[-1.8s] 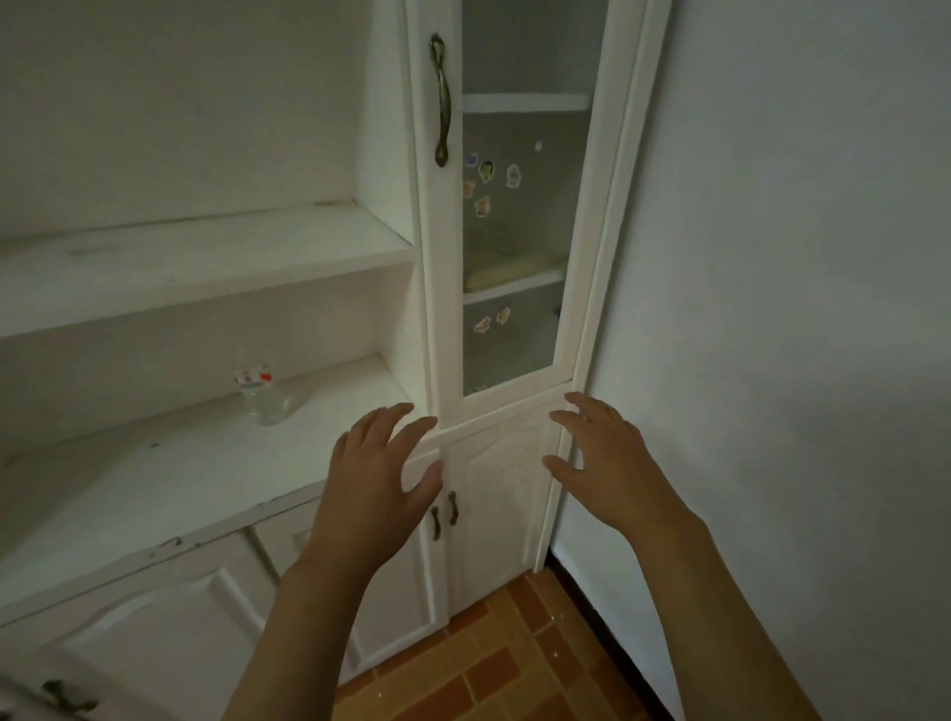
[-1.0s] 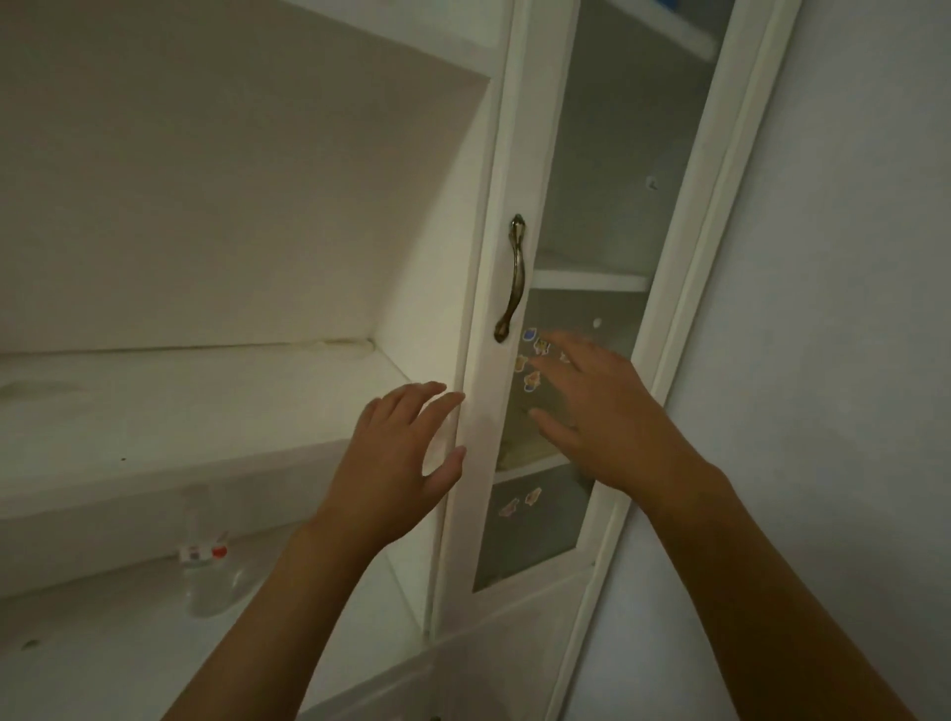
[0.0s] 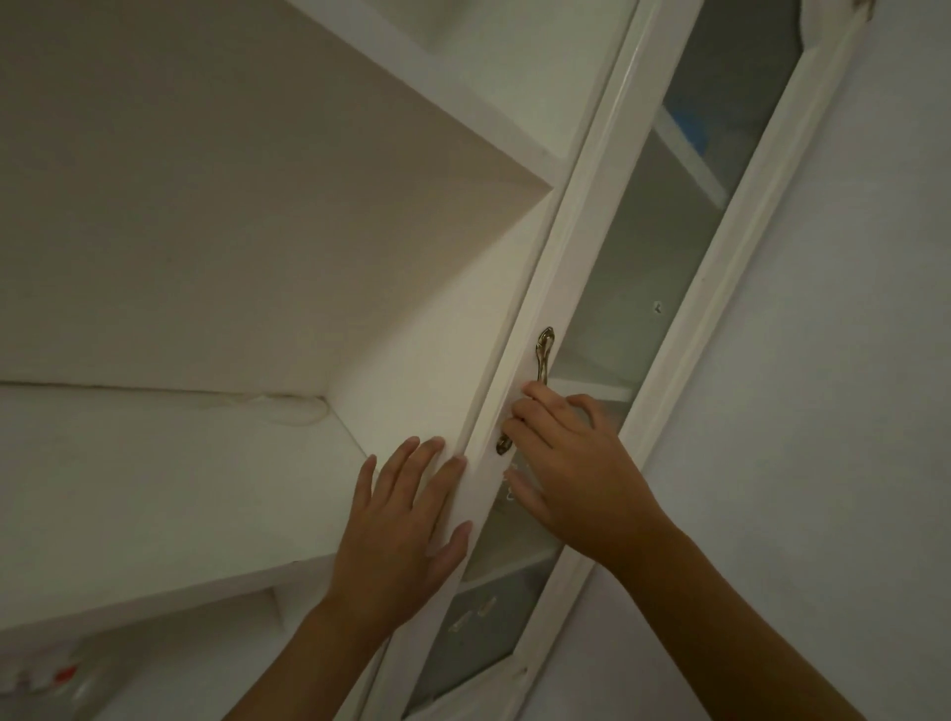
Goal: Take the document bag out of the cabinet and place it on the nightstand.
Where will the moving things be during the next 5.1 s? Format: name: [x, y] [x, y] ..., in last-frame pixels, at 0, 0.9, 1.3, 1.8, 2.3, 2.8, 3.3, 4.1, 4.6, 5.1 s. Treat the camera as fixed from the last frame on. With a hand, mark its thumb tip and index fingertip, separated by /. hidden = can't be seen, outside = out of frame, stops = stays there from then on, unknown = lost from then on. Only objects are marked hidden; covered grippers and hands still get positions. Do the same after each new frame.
white glass-paned cabinet door with stickers: [606, 349] [631, 367] [679, 401] [720, 442] [752, 433] [760, 430] [742, 432] [772, 460] stops
left hand: [468, 522]/[454, 461] [534, 577]/[521, 501] [655, 644]/[647, 558] [770, 697]/[762, 604] [829, 702]/[836, 615] [893, 698]/[885, 613] [830, 662]/[826, 598] [538, 595]/[521, 549] [501, 594]/[493, 549] [529, 591]/[521, 564]
right hand: [508, 467]/[510, 425] [567, 499]/[578, 471] [685, 585]/[697, 544] [804, 628]/[812, 563] [889, 673]/[894, 610] [950, 675]/[947, 610] [946, 672]/[941, 613] [629, 604]/[620, 570] [531, 574]/[521, 529] [549, 572]/[517, 557]

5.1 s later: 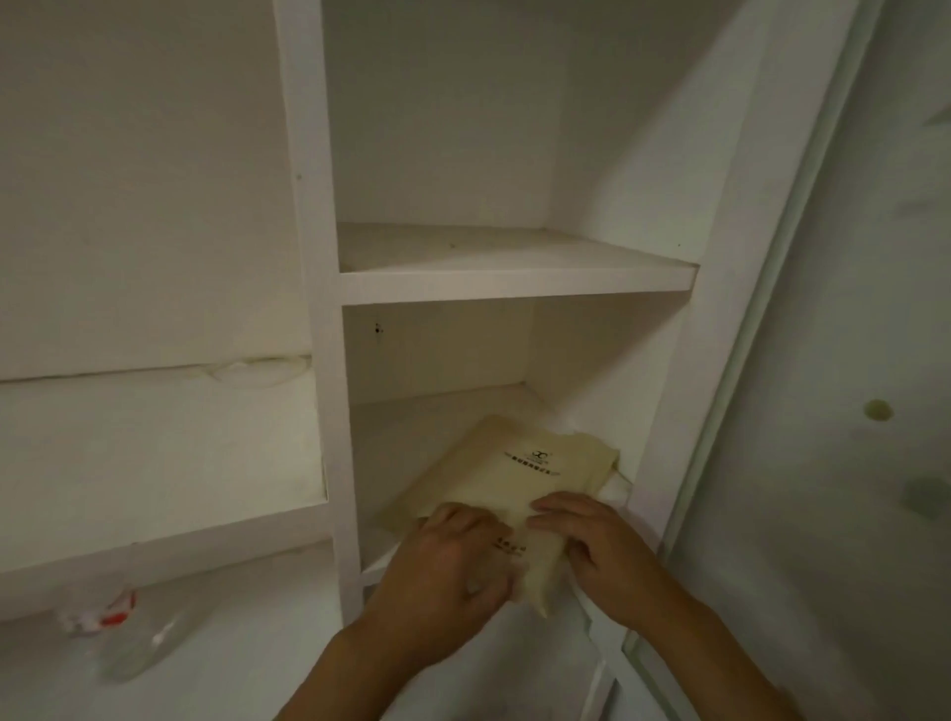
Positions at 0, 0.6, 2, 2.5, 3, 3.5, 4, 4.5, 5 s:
pale yellow document bag: [502, 498] [520, 517] [527, 556] [501, 669] outside hidden hidden hidden hidden
left hand: [512, 570]/[514, 534] [497, 544]/[483, 516] [510, 591]/[494, 540] outside/[473, 679] outside unknown
right hand: [574, 541]/[528, 522] [555, 526]/[559, 494] [565, 606]/[584, 542] [551, 718]/[556, 636] outside unknown

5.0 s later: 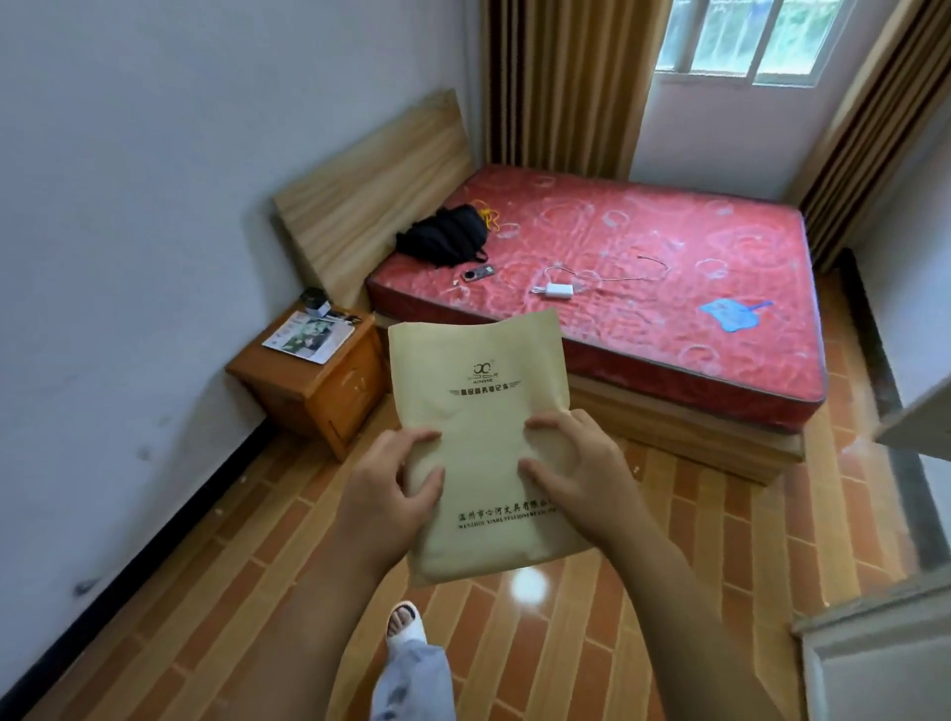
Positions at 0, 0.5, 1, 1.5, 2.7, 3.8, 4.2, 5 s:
pale yellow document bag: [486, 446] [390, 326] [325, 310] [313, 269] [289, 271] [311, 354] [322, 360] [320, 362]
left hand: [440, 475]/[439, 436] [326, 327]/[321, 300] [262, 302]/[256, 281] [274, 247]/[268, 230] [247, 249]/[242, 238] [292, 338]/[284, 332] [308, 349]/[299, 340] [335, 353]/[318, 344]
right hand: [526, 463]/[528, 427] [387, 307]/[388, 284] [314, 278]/[312, 260] [318, 225]/[312, 212] [276, 225]/[270, 218] [311, 317]/[303, 316] [326, 326]/[317, 324] [342, 336]/[329, 330]

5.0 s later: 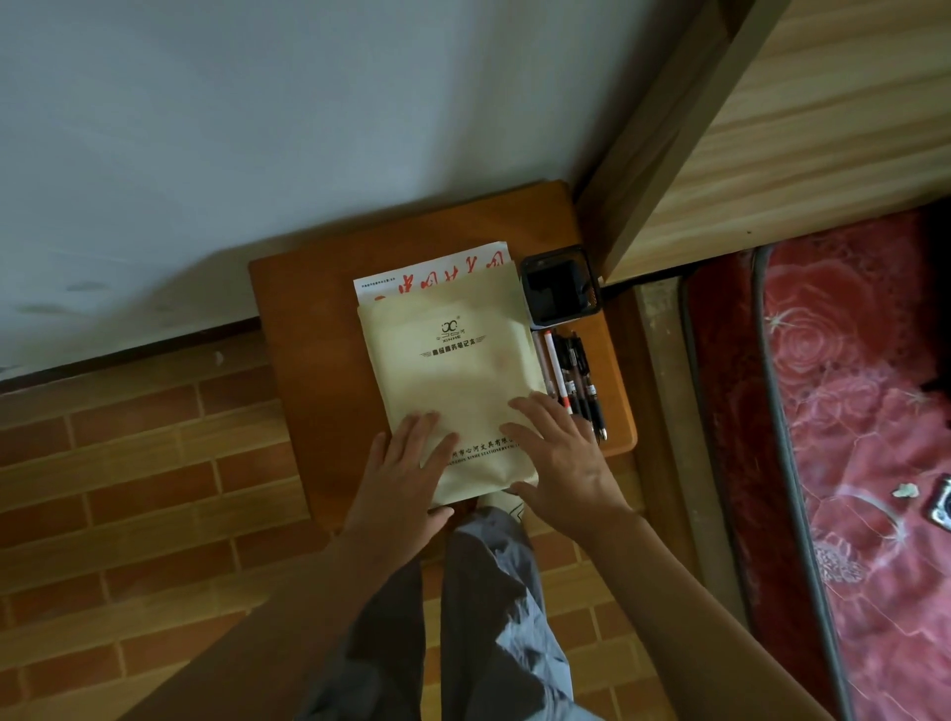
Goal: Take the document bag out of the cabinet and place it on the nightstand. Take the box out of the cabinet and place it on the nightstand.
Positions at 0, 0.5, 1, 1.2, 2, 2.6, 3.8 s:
pale yellow document bag: [455, 382] [455, 374] [461, 377] [460, 381] [476, 346] [476, 346] hidden
left hand: [454, 515]/[452, 434] [442, 485]/[450, 420] [445, 490]/[435, 425] [420, 491]/[399, 422] unknown
right hand: [510, 488]/[504, 427] [517, 470]/[509, 411] [507, 466]/[510, 409] [498, 458]/[499, 395] outside unknown

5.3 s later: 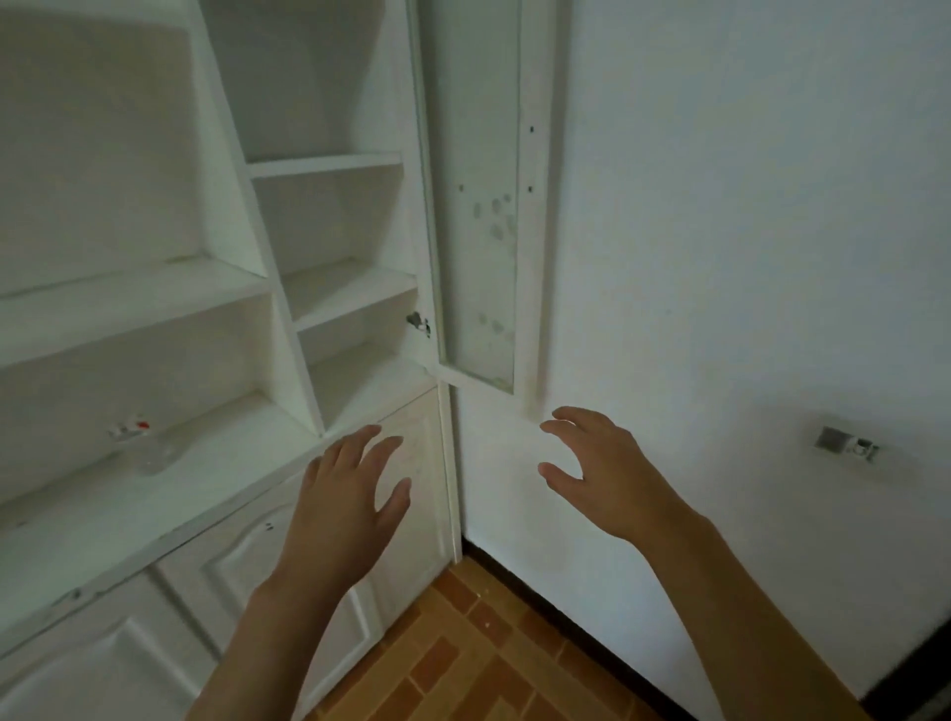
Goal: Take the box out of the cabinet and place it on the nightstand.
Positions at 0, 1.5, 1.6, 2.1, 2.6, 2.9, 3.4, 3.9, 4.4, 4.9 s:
blue and white Anker box: hidden outside outside outside outside outside outside outside [385, 141] [398, 269]
left hand: [406, 479]/[396, 439] [285, 101]/[273, 65] [269, 74]/[259, 38] outside outside outside outside outside [305, 130]/[292, 107] [335, 280]/[324, 269]
right hand: [543, 460]/[543, 420] [363, 118]/[353, 90] [352, 89]/[343, 63] outside outside outside outside [354, 7]/outside [402, 167]/[407, 133] [415, 291]/[421, 261]

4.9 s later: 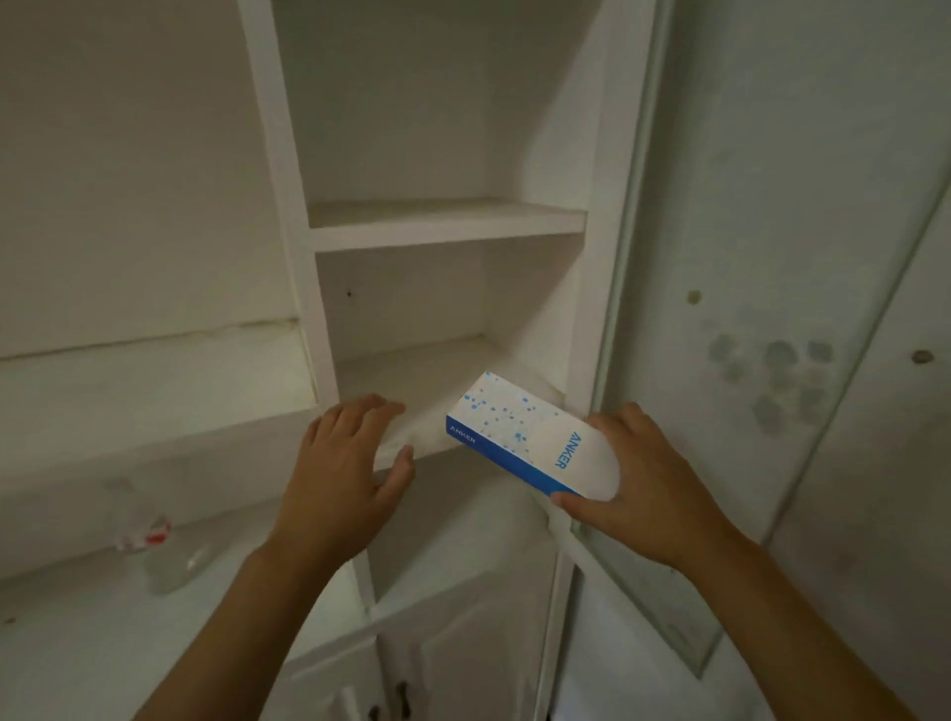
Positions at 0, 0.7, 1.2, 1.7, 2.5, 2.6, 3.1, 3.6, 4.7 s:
blue and white Anker box: [532, 439] [372, 653] outside hidden hidden hidden hidden hidden hidden
left hand: [406, 452]/[401, 414] outside/[210, 720] outside unknown
right hand: [554, 503]/[580, 434] outside/[421, 622] outside unknown

